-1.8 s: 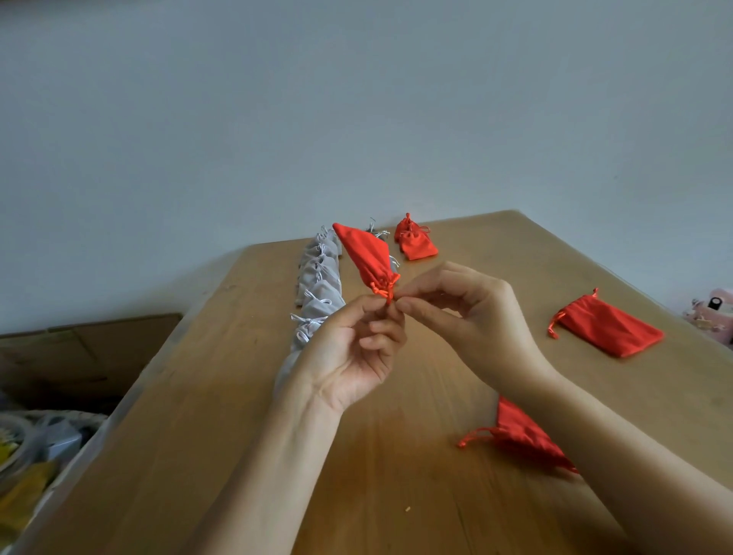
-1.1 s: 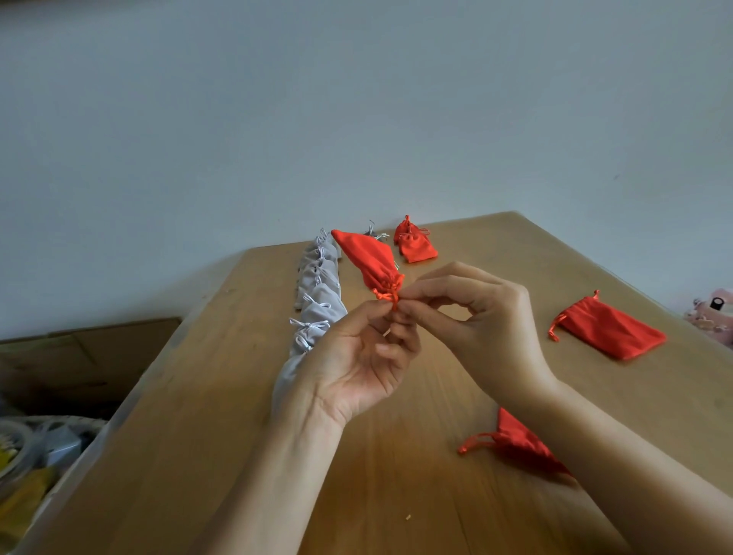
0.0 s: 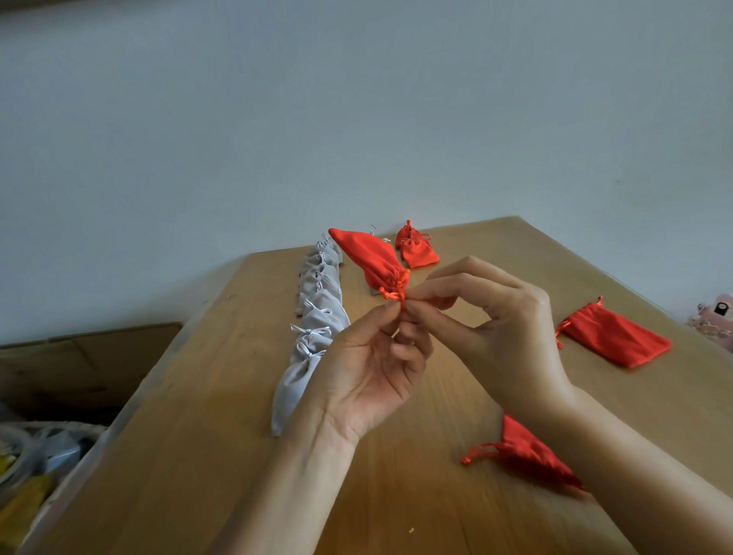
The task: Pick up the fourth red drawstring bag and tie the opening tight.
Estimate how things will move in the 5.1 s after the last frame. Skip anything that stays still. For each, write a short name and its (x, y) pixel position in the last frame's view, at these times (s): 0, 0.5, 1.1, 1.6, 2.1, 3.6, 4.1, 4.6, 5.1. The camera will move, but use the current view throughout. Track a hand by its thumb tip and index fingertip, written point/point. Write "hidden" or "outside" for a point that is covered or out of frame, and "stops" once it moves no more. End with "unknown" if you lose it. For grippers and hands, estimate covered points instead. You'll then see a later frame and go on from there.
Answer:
red drawstring bag: (373, 260) (376, 262) (388, 257) (391, 255) (388, 251) (350, 285) (351, 289) (348, 299) (368, 318)
left hand: (418, 316)/(424, 300) (419, 330)/(413, 319) (417, 326)/(423, 314) (429, 313)/(424, 302) (415, 298)/(433, 294) (421, 314)/(423, 307) (432, 374)/(419, 347) (397, 378)/(405, 360) (396, 401)/(414, 380)
right hand: (409, 306)/(409, 298) (409, 316)/(412, 314) (415, 316)/(419, 312) (417, 305)/(423, 299) (425, 301)/(426, 295) (413, 305)/(411, 298) (426, 340)/(415, 328) (404, 367)/(389, 355) (405, 389)/(400, 382)

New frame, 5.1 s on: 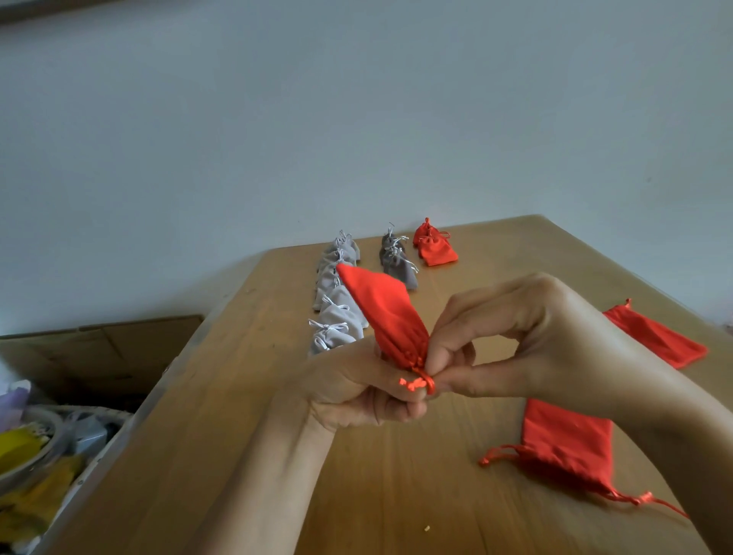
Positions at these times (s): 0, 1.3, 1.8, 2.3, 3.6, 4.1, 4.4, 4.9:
red drawstring bag: (389, 314) (427, 277) (428, 272) (429, 260) (502, 334) (457, 263) (452, 263) (447, 261)
left hand: (417, 398)/(433, 377) (439, 302)/(444, 293) (429, 303)/(446, 295) (437, 297)/(444, 297) (482, 321)/(483, 326) (438, 265)/(444, 270) unknown
right hand: (425, 386)/(420, 379) (441, 303)/(450, 302) (448, 299)/(454, 301) (458, 287)/(456, 292) (493, 277)/(504, 279) (566, 286)/(594, 285) (567, 288)/(602, 302) (558, 283)/(584, 310)

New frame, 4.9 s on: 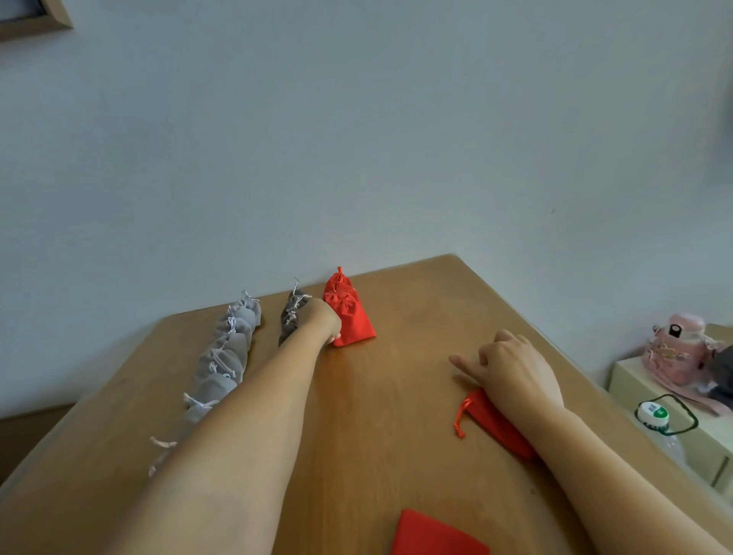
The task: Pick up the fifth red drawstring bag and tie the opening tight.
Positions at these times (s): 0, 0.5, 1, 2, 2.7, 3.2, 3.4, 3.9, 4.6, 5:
red drawstring bag: (352, 320) (360, 324) (342, 332) stops
red drawstring bag: (499, 425) (499, 423) (355, 519) outside outside outside outside outside outside outside
left hand: (337, 334)/(328, 332) (349, 326)/(349, 329) (338, 406)/(350, 446) (127, 418)/(124, 437) (189, 443)/(205, 475) (222, 459)/(233, 496) (270, 516)/(277, 551) (286, 539)/(299, 554) (251, 489)/(262, 498) (219, 537)/(230, 531)
right hand: (451, 349)/(483, 376) (460, 335)/(498, 376) (390, 309)/(435, 369) (258, 465)/(252, 483) (291, 413)/(282, 441) (249, 515)/outside outside (250, 499)/(268, 518) (252, 535)/(247, 474) (259, 525)/(247, 518)

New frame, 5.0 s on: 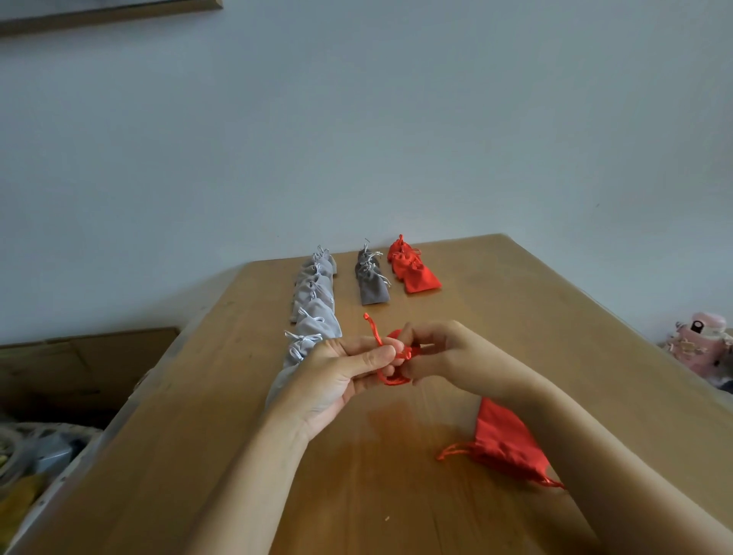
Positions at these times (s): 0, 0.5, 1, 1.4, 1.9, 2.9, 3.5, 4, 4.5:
red drawstring bag: (397, 362) (400, 385) (392, 385) (435, 315) (442, 358) (427, 383) (403, 353) (399, 352) (429, 372)
left hand: (393, 359)/(403, 355) (381, 348)/(380, 344) (393, 343)/(383, 343) (444, 372)/(443, 373) (433, 355)/(419, 369) (401, 340)/(404, 362) (374, 335)/(381, 350) (372, 346)/(376, 344) (390, 364)/(340, 353)
right hand: (400, 372)/(393, 366) (396, 365)/(393, 375) (393, 326)/(386, 345) (451, 309)/(452, 309) (449, 303)/(441, 312) (395, 324)/(380, 327) (401, 327)/(401, 327) (402, 327)/(402, 333) (393, 348)/(394, 356)

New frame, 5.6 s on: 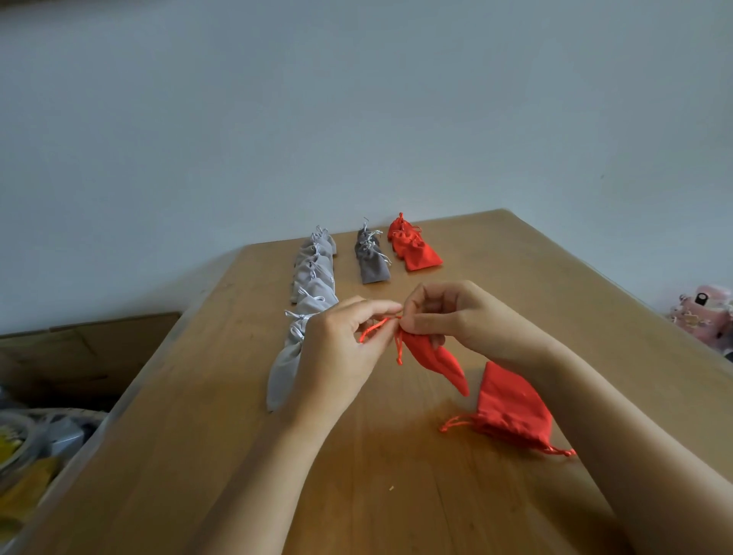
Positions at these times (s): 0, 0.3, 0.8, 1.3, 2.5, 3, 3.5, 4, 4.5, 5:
red drawstring bag: (436, 357) (433, 358) (404, 376) (420, 388) (413, 321) (409, 330) (409, 343) (431, 340) (434, 342) (396, 359)
left hand: (397, 317)/(400, 303) (391, 309)/(392, 306) (408, 314)/(407, 307) (413, 312)/(414, 305) (392, 301)/(391, 313) (388, 300)/(390, 317) (399, 319)/(397, 335) (415, 324)/(410, 340) (405, 325)/(382, 359) (364, 295)/(370, 305)
right hand: (400, 323)/(404, 326) (406, 309)/(401, 315) (413, 332)/(413, 330) (413, 328)/(407, 325) (414, 297)/(402, 283) (411, 295)/(409, 294) (421, 315)/(423, 311) (423, 303)/(421, 308) (433, 305)/(413, 293) (403, 315)/(389, 311)

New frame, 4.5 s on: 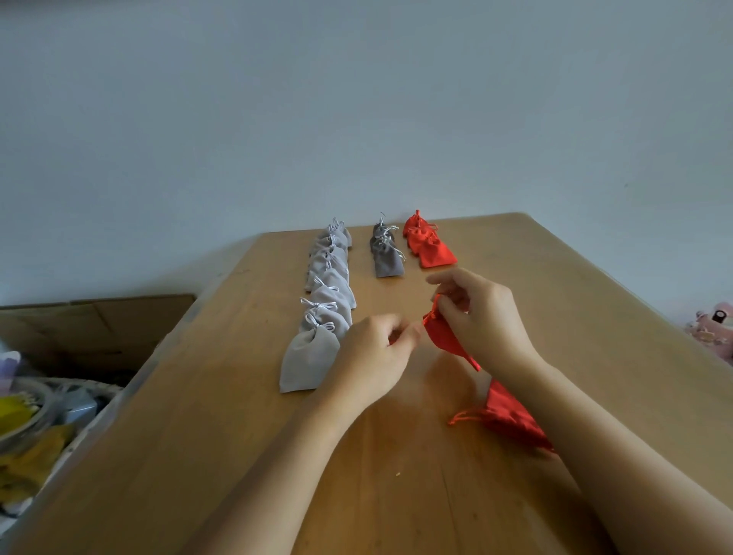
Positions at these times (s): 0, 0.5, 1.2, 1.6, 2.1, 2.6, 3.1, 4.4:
red drawstring bag: (447, 336) (409, 351) (408, 359) (419, 363) (399, 357) (403, 333) (399, 276) (404, 251)
left hand: (420, 318)/(395, 350) (381, 286)/(387, 296) (390, 312)/(386, 316) (396, 335)/(397, 326) (400, 331)/(399, 323) (394, 309)/(396, 315) (388, 309)/(390, 310) (390, 293)/(386, 291)
right hand: (448, 301)/(428, 288) (418, 309)/(405, 303) (399, 307)/(391, 305) (398, 313)/(388, 313) (407, 322)/(392, 318) (405, 318)/(404, 322) (391, 321)/(391, 320) (393, 301)/(396, 300)

